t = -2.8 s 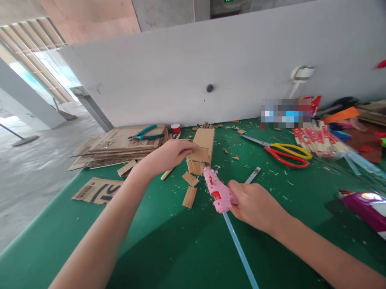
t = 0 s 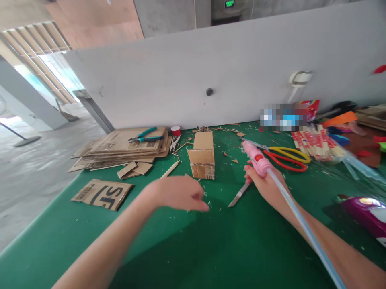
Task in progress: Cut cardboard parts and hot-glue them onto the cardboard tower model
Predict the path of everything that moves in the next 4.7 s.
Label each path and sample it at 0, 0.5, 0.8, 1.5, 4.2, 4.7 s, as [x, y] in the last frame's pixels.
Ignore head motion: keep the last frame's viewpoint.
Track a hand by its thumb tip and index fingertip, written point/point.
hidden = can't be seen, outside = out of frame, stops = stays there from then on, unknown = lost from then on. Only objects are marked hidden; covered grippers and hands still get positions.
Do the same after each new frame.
pink hot glue gun: [257, 159] [285, 150] [281, 152] [266, 157] [257, 160] [255, 159]
slim metal utility knife: [241, 193] [252, 180] [240, 196] [253, 203] [162, 168] [162, 168]
left hand: [209, 210]/[193, 210] [245, 187]/[248, 180] [222, 201]/[229, 199] [248, 211]/[234, 211] [217, 168]/[194, 157] unknown
right hand: [245, 166]/[247, 166] [266, 154]/[266, 156] [264, 155]/[263, 158] [254, 162]/[255, 163] [247, 166]/[249, 167] [247, 166]/[249, 168]

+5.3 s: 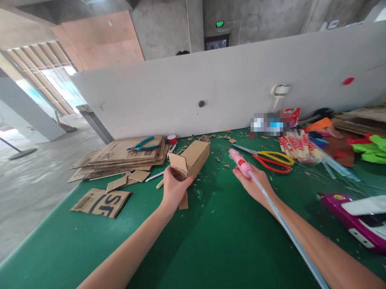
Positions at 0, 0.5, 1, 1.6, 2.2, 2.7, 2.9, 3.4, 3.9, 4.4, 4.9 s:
pink hot glue gun: [241, 164] [257, 167] [217, 158] [214, 151] [213, 151] [212, 154] [211, 157] [210, 161] [208, 165] [206, 169] [208, 176]
cardboard tower model: [191, 160] [212, 174] [223, 182] [220, 182] [220, 182] [219, 183] [219, 184] [219, 185] [218, 185] [217, 187] [216, 188]
left hand: [192, 174]/[178, 167] [191, 187]/[193, 164] [190, 187]/[195, 159] [190, 173]/[197, 156] [188, 169]/[194, 159] [187, 170]/[193, 159] stops
right hand: [234, 170]/[237, 171] [239, 172]/[237, 169] [216, 168]/[211, 167] [212, 163]/[226, 172] [210, 163]/[224, 170] [209, 166]/[226, 174] [209, 170]/[225, 178] [209, 174]/[227, 183] [208, 180]/[227, 189] [207, 184]/[222, 192] [211, 188]/[194, 177]

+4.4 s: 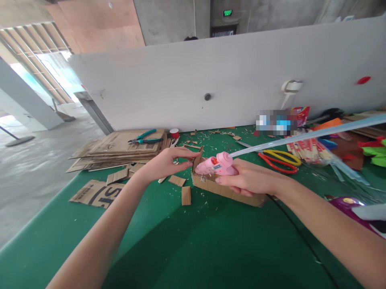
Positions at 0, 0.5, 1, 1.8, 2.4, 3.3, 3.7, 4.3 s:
pink hot glue gun: [217, 165] [217, 173] [216, 174] [219, 162] [223, 152] [223, 150] [221, 150] [248, 128]
left hand: [192, 164]/[202, 155] [192, 164]/[202, 154] [191, 164]/[201, 154] [191, 163]/[202, 154] [191, 162]/[203, 152] [192, 163]/[204, 153] [191, 163]/[203, 154] [192, 162]/[201, 147]
right hand: [217, 182]/[233, 191] [221, 186]/[202, 173] [220, 185]/[202, 171] [221, 177]/[235, 184] [218, 164]/[235, 172] [216, 160]/[230, 169] [214, 159]/[231, 169] [238, 138]/[238, 148]

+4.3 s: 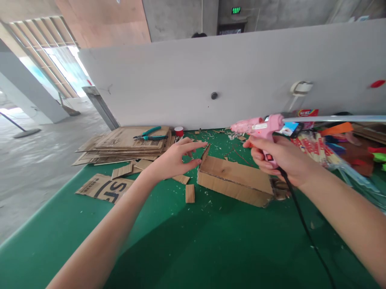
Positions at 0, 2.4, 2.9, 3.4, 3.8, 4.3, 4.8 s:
pink hot glue gun: [259, 128] hidden [245, 143] [264, 130] [261, 118] [262, 111] [263, 153]
cardboard tower model: [236, 180] [228, 172] [220, 164] [218, 161] stops
left hand: [200, 160]/[209, 146] [201, 176]/[196, 143] [197, 174]/[185, 145] [196, 172]/[187, 141] [192, 170]/[194, 149] [184, 168]/[184, 143] [172, 178]/[172, 180]

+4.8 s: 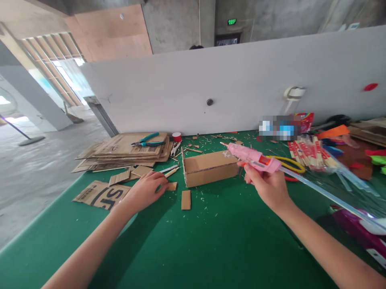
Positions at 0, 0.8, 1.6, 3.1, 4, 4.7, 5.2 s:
pink hot glue gun: [253, 158] [218, 179] [209, 177] [207, 182] [208, 185] [212, 180] [210, 179]
left hand: [167, 184]/[167, 186] [186, 205]/[184, 191] [186, 180]/[180, 148] [186, 180]/[184, 152] stops
right hand: [245, 167]/[239, 166] [216, 186]/[216, 180] [211, 180]/[208, 177] [209, 184]/[210, 182] [210, 186]/[212, 184] [209, 187]/[212, 181] [209, 185]/[213, 181]

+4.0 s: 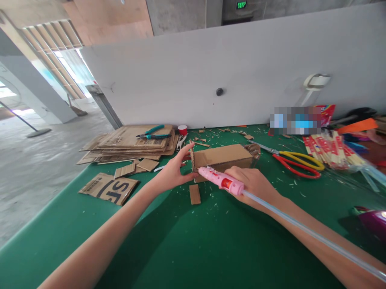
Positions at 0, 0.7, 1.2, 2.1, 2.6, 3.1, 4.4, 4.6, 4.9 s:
pink hot glue gun: [221, 181] [226, 176] [224, 174] [225, 174] [230, 173] [231, 173] [249, 170] [245, 181] [240, 183]
left hand: [196, 175]/[194, 144] [195, 175]/[194, 144] [195, 176]/[194, 144] [196, 175]/[194, 144] [197, 175]/[194, 144] [196, 175]/[194, 144] [192, 185]/[186, 168] [191, 193]/[187, 186] [193, 195]/[189, 191]
right hand: [225, 182]/[225, 180] [223, 182]/[226, 176] [224, 181]/[226, 177] [223, 181]/[227, 177] [229, 179]/[232, 176] [230, 179]/[233, 177] [246, 179]/[244, 177] [246, 188]/[245, 191] [241, 190]/[246, 195]

